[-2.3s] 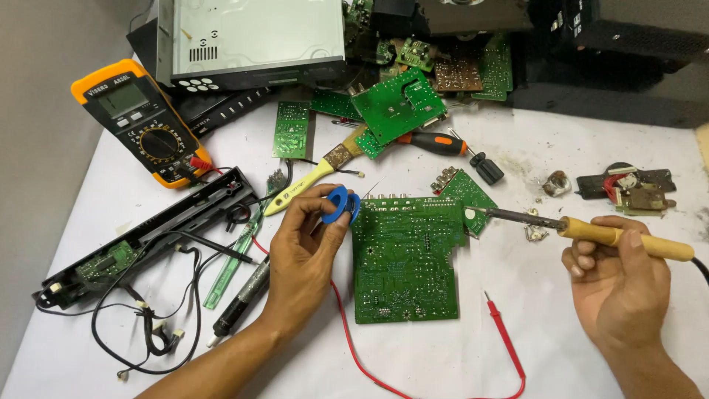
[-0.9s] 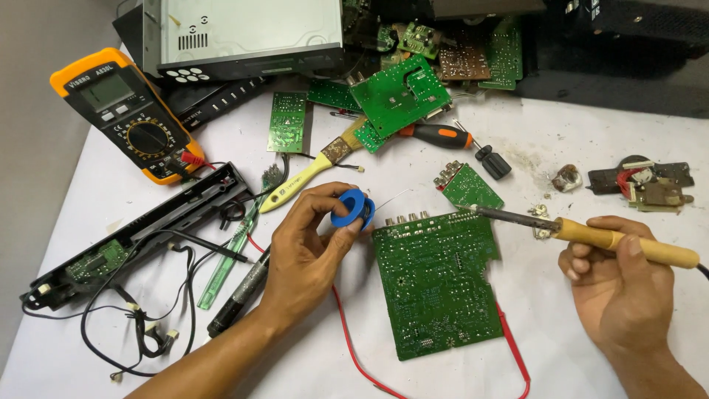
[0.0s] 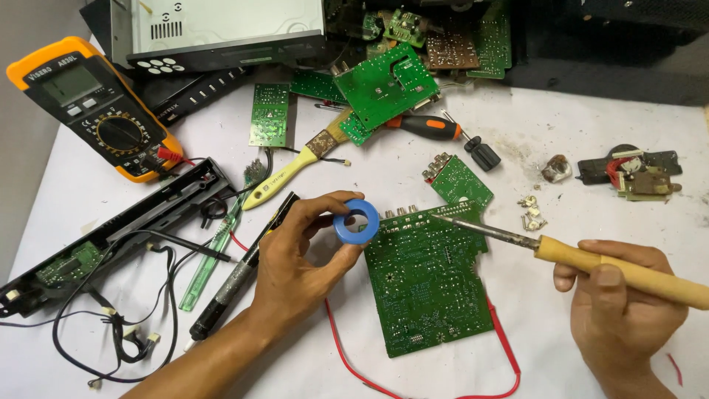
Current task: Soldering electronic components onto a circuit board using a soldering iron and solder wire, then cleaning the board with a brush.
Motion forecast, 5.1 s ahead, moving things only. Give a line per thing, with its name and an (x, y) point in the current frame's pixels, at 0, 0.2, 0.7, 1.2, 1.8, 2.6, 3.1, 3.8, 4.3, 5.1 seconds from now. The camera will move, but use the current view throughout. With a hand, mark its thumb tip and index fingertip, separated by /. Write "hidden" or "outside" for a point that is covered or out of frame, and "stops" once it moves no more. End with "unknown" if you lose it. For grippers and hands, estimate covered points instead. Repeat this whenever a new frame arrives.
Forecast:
wooden-handled soldering iron: (571, 256) (569, 262) (565, 268) (568, 271) (574, 271) (585, 225) (583, 228) (610, 229) (607, 230) (576, 271)
blue solder wire spool: (356, 222) (371, 225) (374, 226) (375, 229) (385, 224) (313, 267) (329, 270) stops
yellow-handled brush: (304, 158) (304, 158) (304, 158) (304, 158) (304, 158) (304, 158) (305, 157) (366, 241) (362, 233) (303, 178)
left hand: (362, 241)/(347, 211) (365, 245)/(357, 218) (367, 244)/(357, 212) (369, 245)/(357, 214) (367, 247)/(359, 214) (345, 272)/(323, 239) (291, 178)/(277, 162) (348, 253)/(359, 241) (343, 240)/(354, 234) (280, 192)/(281, 181)
right hand: (606, 262)/(597, 256) (596, 262)/(592, 260) (584, 270)/(588, 262) (591, 271)/(587, 263) (596, 275)/(595, 260) (619, 260)/(606, 227) (610, 260)/(608, 230) (632, 252)/(629, 222) (629, 256)/(626, 226) (601, 276)/(595, 261)

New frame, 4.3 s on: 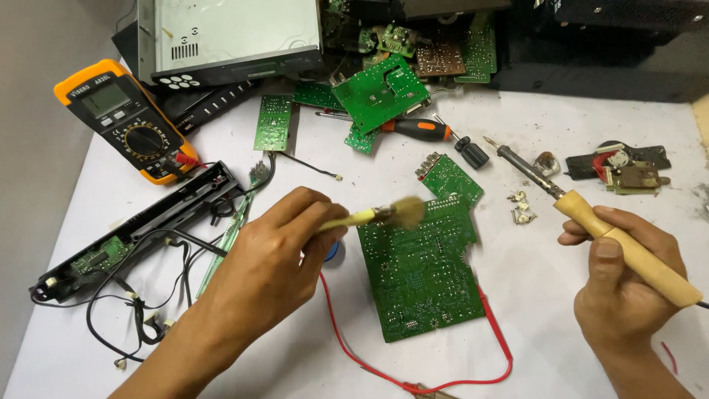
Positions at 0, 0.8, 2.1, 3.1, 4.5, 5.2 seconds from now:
wooden-handled soldering iron: (587, 217) (563, 258) (539, 251) (538, 248) (537, 262) (554, 265)
large green notched circuit board: (421, 270) (421, 270) (421, 270) (421, 270) (413, 266) (403, 264)
yellow-handled brush: (354, 219) (302, 173) stops
left hand: (337, 226)/(346, 220) (281, 185)/(283, 175) (281, 183)/(275, 175) (281, 181)/(270, 174) (383, 341)/(362, 264) (336, 276)/(331, 212)
right hand: (605, 239)/(606, 213) (584, 261)/(581, 249) (559, 251)/(551, 240) (559, 244)/(552, 238) (556, 263)/(556, 257) (574, 263)/(569, 256)

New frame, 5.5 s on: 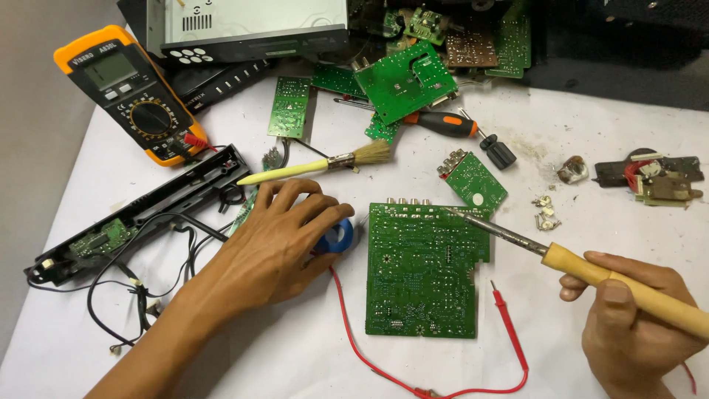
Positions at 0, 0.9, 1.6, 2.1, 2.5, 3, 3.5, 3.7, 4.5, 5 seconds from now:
wooden-handled soldering iron: (578, 267) (585, 259) (573, 276) (580, 268) (584, 255) (567, 284) (566, 300) (563, 298) (580, 277) (602, 277)
blue solder wire spool: (337, 235) (374, 220) (375, 216) (367, 209) (354, 208) (434, 332) (431, 325) (432, 327) (391, 282) (372, 243)
left hand: (337, 258)/(350, 215) (371, 240)/(386, 213) (369, 239)/(387, 213) (364, 234)/(371, 209) (357, 226)/(349, 195) (432, 355)/(431, 336) (435, 344)/(429, 329) (437, 345)/(431, 330) (389, 308)/(387, 288) (379, 255)/(370, 256)
right hand: (614, 271)/(601, 264) (621, 272)/(611, 256) (601, 278)/(596, 270) (616, 284)/(611, 268) (625, 276)/(613, 250) (576, 282)/(554, 221) (561, 352)/(520, 309) (561, 352)/(517, 304) (587, 356)/(570, 331) (610, 312)/(624, 287)

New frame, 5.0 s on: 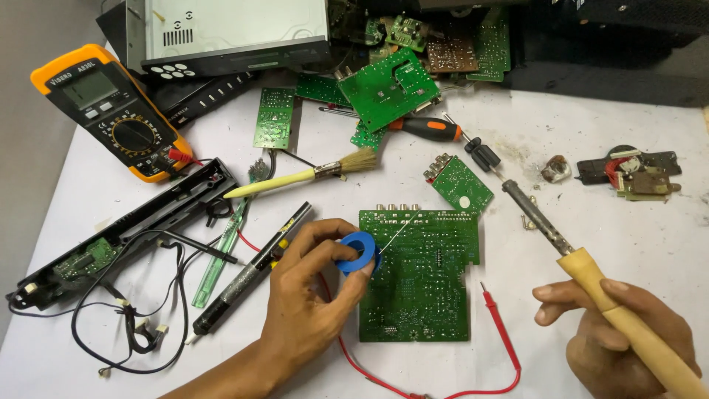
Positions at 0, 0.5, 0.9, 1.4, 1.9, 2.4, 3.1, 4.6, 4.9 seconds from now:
wooden-handled soldering iron: (587, 275) (599, 252) (591, 255) (553, 255) (524, 281) (513, 283) stops
blue solder wire spool: (358, 254) (352, 243) (352, 235) (315, 229) stops
left hand: (367, 264)/(358, 265) (361, 255)/(352, 250) (361, 250)/(346, 214) (315, 247)/(321, 216) (306, 247)/(317, 220) stops
right hand: (596, 308)/(607, 284) (631, 273)/(626, 250) (617, 250)/(603, 250) (565, 265)/(576, 248) (525, 282)/(534, 275) (519, 286)/(523, 276) (516, 287)/(529, 278) (511, 287)/(515, 275) (513, 287)/(518, 277)

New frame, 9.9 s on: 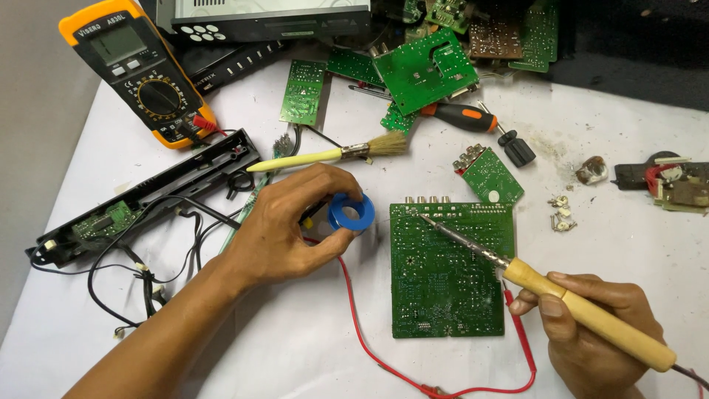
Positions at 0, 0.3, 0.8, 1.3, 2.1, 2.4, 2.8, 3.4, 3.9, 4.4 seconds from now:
wooden-handled soldering iron: (544, 288) (578, 284) (576, 273) (612, 241) (602, 243) (601, 244) (592, 251) (564, 272) (577, 268) (566, 271)
blue solder wire spool: (351, 213) (351, 212) (351, 210) (350, 206) (350, 210) (356, 223) (358, 228) (356, 223) (356, 222) (349, 217)
left hand: (344, 225)/(355, 203) (344, 224)/(356, 202) (344, 224)/(355, 200) (347, 221)/(354, 194) (345, 227)/(354, 198) (348, 235)/(363, 213) (354, 241)/(367, 217) (350, 236)/(364, 215) (349, 233)/(365, 211) (339, 234)/(355, 207)
right hand: (546, 293)/(559, 280) (600, 282)/(593, 281) (600, 277)/(604, 269) (654, 244)/(639, 244) (653, 246)/(626, 244) (649, 245)/(625, 243) (635, 251)/(617, 250) (587, 276)/(585, 268) (605, 275)/(602, 265) (603, 284)/(590, 266)

